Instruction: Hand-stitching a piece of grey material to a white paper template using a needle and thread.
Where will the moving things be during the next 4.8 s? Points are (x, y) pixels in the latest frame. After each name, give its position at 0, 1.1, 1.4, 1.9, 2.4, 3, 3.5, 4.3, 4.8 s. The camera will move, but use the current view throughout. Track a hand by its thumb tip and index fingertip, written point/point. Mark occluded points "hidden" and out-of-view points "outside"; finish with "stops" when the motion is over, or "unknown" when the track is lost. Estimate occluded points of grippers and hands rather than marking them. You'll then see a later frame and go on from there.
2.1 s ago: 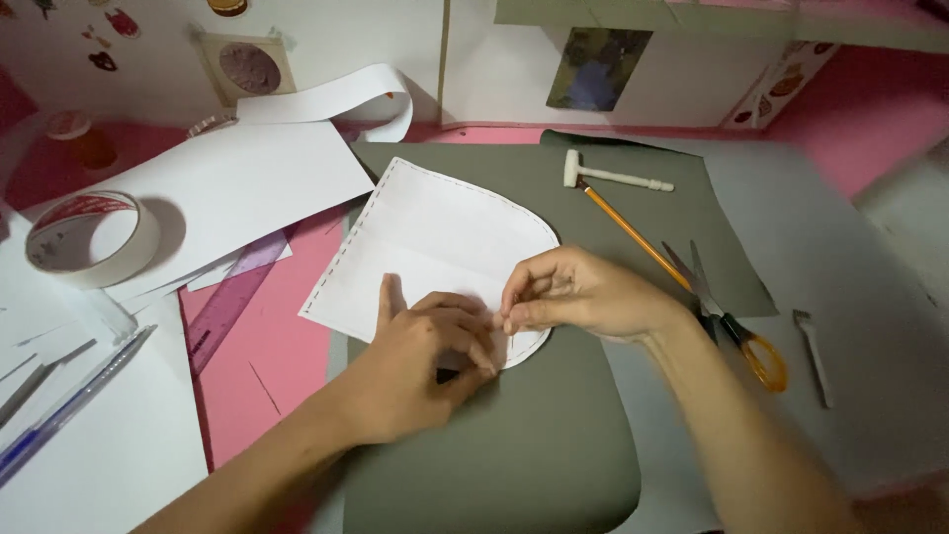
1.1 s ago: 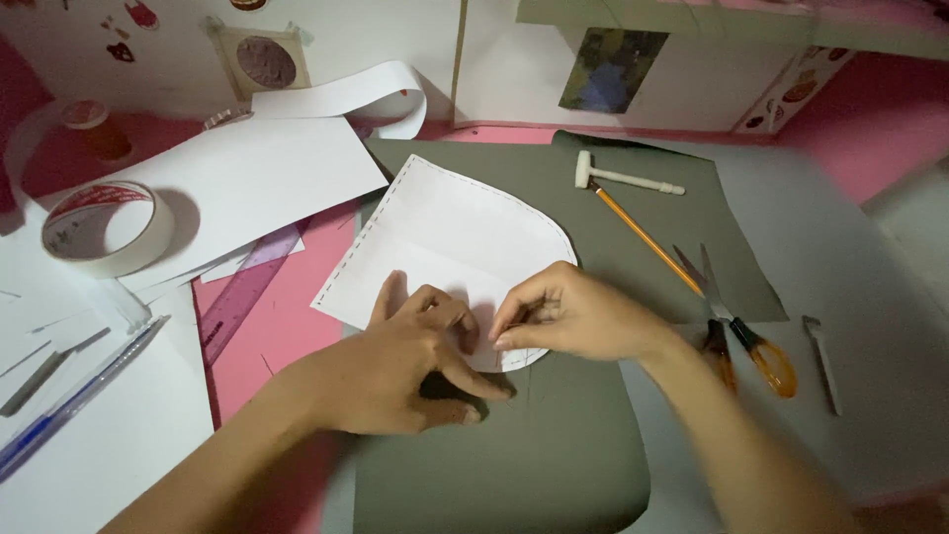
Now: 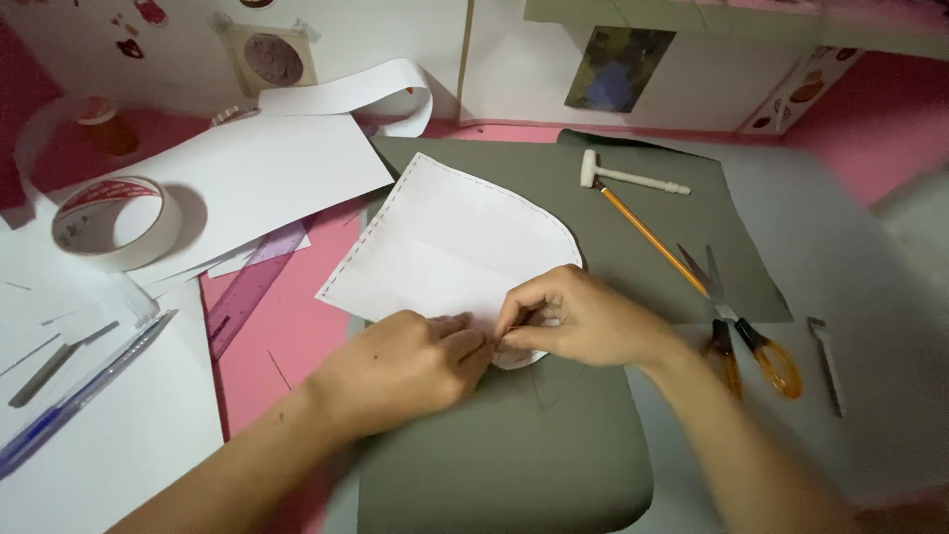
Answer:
white paper template with grey fabric backing: (452, 249) (451, 249) (450, 249) (457, 245) (455, 235) (447, 231) (440, 213) (437, 250) (435, 250)
sewing needle with thread: (497, 346) (496, 345) (497, 345) (497, 330) hidden hidden (669, 178) (575, 222) (502, 293)
left hand: (469, 363)/(473, 361) (425, 350)/(447, 367) (427, 350)/(443, 373) (484, 346)/(482, 335) (466, 295)/(466, 307) (450, 278)/(453, 298) (412, 235)/(418, 242) (486, 354)/(495, 339) (493, 351)/(502, 333)
right hand: (505, 341)/(496, 348) (507, 338)/(495, 345) (508, 338)/(497, 343) (502, 328)/(488, 316) (549, 243)/(549, 216) (566, 238)/(562, 255) (673, 181)/(684, 175) (605, 228)/(586, 206) (524, 293)/(507, 292)

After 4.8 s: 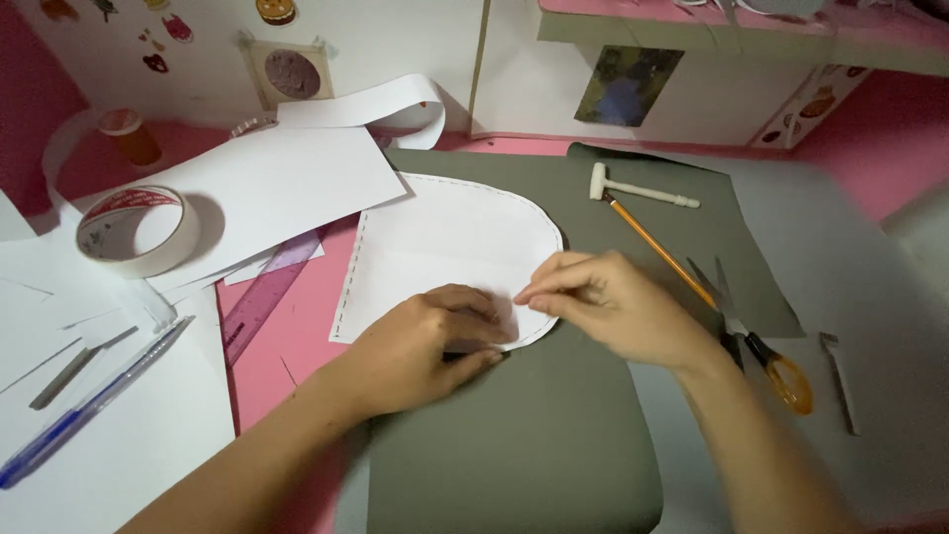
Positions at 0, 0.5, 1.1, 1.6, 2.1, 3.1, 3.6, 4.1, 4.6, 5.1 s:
white paper template with grey fabric backing: (446, 261) (448, 260) (448, 259) (449, 262) (454, 259) (447, 247) (444, 244) (444, 244) (443, 233) (451, 235)
sewing needle with thread: (512, 304) (506, 324) (509, 326) (506, 325) (506, 320) (513, 312) (510, 307) (508, 309) (504, 306) (516, 309)
left hand: (502, 361)/(511, 344) (499, 359)/(511, 343) (497, 359)/(509, 345) (491, 354)/(493, 350) (493, 343)/(492, 338) (482, 303)/(482, 306) (480, 299)/(484, 301) (477, 298)/(483, 296) (472, 300)/(488, 286) (486, 306)/(497, 304)
right hand: (533, 305)/(517, 303) (524, 324)/(513, 319) (528, 326)/(514, 320) (519, 323)/(507, 316) (510, 322)/(504, 314) (537, 256)/(532, 252) (519, 275)/(514, 272) (515, 272)/(507, 275) (520, 301)/(517, 257) (511, 297)/(518, 304)

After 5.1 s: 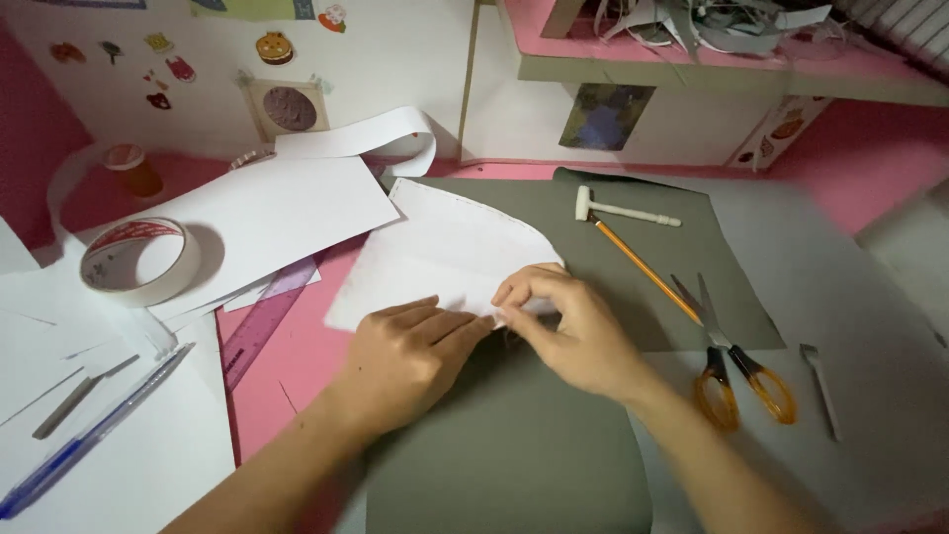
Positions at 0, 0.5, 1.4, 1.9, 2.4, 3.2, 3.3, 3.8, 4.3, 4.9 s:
white paper template with grey fabric backing: (440, 260) (440, 263) (447, 286) (450, 289) (452, 287) stops
sewing needle with thread: (504, 329) (550, 261) (693, 192) (719, 199) (531, 302) (515, 344) (515, 345) (515, 347) (512, 345) (509, 328)
left hand: (475, 327)/(486, 325) (458, 324)/(463, 328) (491, 355)/(492, 352) (483, 379)/(512, 364) (483, 376)/(502, 373) (486, 375)/(486, 368) (485, 375)/(484, 368) (489, 368)/(484, 365) (469, 364)/(468, 367) (486, 352)/(483, 353)
right hand: (500, 318)/(506, 324) (572, 246)/(559, 259) (703, 196)/(691, 196) (719, 208)/(747, 198) (542, 286)/(536, 300) (520, 337)/(516, 339) (520, 338)/(518, 344) (520, 338)/(517, 347) (518, 340)/(518, 349) (515, 326)/(506, 327)

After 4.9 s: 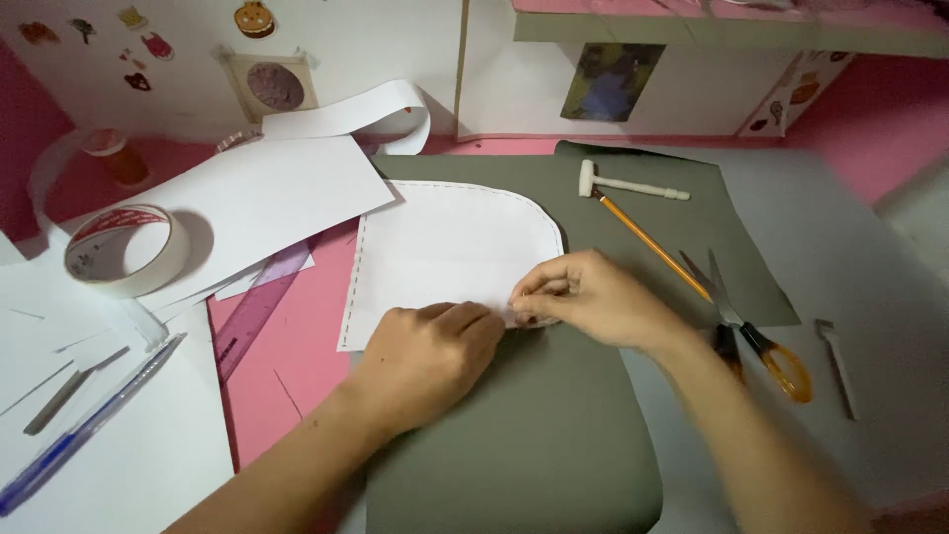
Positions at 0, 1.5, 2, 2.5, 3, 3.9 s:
white paper template with grey fabric backing: (449, 261) (445, 241) (447, 242) (462, 256) (448, 252) (447, 250)
sewing needle with thread: (512, 310) hidden (616, 211) (718, 167) (587, 208) (501, 310)
left hand: (488, 335)/(485, 337) (465, 290)/(470, 297) (454, 274)/(458, 280) (476, 349)/(495, 333) (485, 336)/(489, 318) (487, 339)/(487, 325)
right hand: (517, 308)/(508, 310) (517, 278)/(516, 252) (641, 191)/(635, 199) (716, 187)/(725, 169) (602, 216)/(587, 193) (508, 303)/(499, 294)

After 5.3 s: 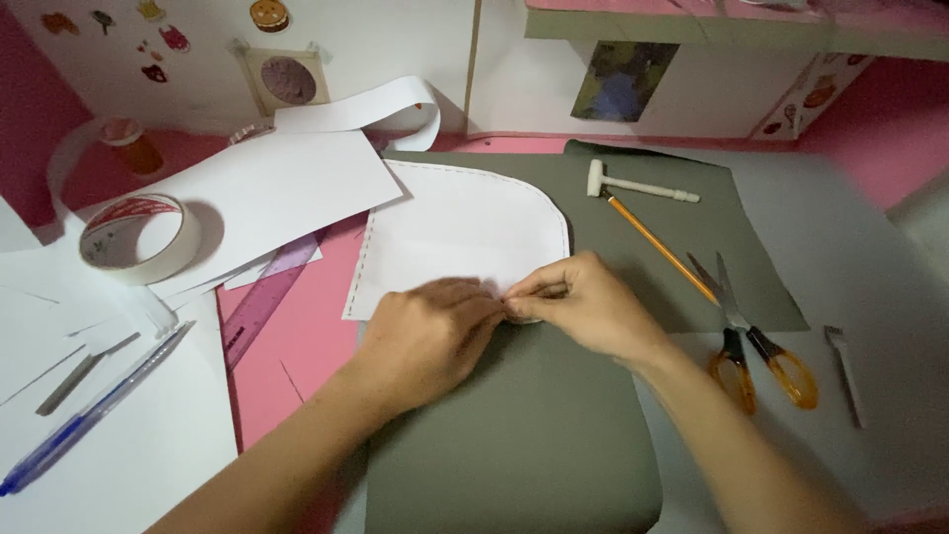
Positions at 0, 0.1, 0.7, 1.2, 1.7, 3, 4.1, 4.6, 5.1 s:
sewing needle with thread: (504, 304) (506, 302) (496, 291) (490, 291) (480, 298) (699, 167) (507, 317) (501, 330) (501, 333)
left hand: (494, 316)/(497, 310) (496, 335)/(498, 314) (476, 298)/(479, 316) (481, 295)/(484, 305) (482, 294)/(486, 309) (485, 350)/(487, 346) (487, 353)/(483, 327) stops
right hand: (509, 306)/(505, 297) (509, 299)/(505, 288) (518, 282)/(508, 274) (513, 283)/(503, 283) (490, 297)/(480, 303) (701, 168)/(691, 184) (516, 312)/(503, 313) (511, 325)/(493, 322) (511, 325)/(495, 327)

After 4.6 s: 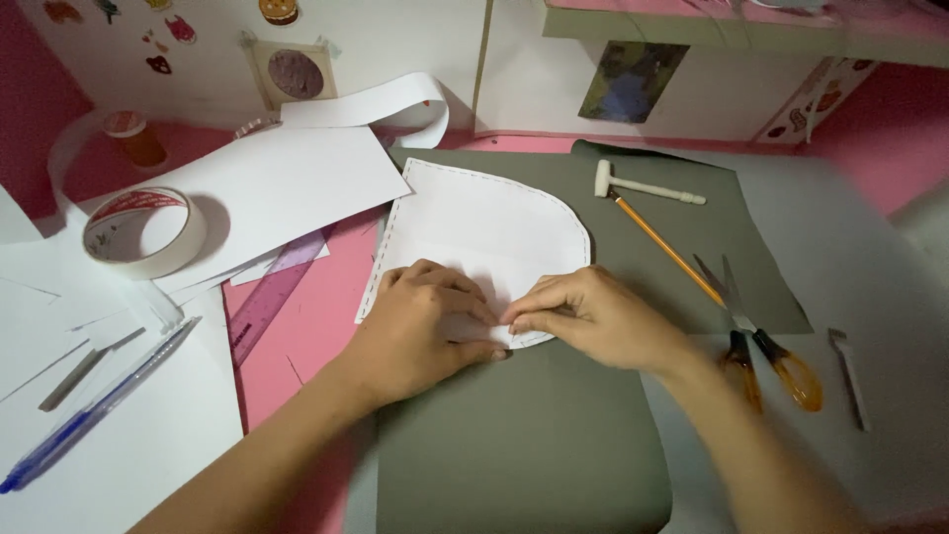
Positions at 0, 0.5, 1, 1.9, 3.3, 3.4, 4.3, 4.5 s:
white paper template with grey fabric backing: (476, 252) (477, 252) (477, 249) (483, 242) (473, 234) stops
sewing needle with thread: (510, 329) (511, 333) (508, 332) (514, 312) (493, 303) (498, 299) (689, 159) (704, 182)
left hand: (491, 353)/(490, 328) (494, 354)/(490, 325) (481, 341)/(478, 342) (485, 324)/(481, 320) (475, 308)/(472, 303) (477, 299)/(473, 298) (465, 276)/(463, 287) (475, 293)/(473, 296)
right hand: (520, 325)/(503, 322) (520, 325)/(504, 326) (527, 329)/(504, 326) (517, 314)/(509, 305) (503, 302)/(495, 306) (508, 301)/(505, 309) (707, 169)/(687, 151) (712, 184)/(732, 156)

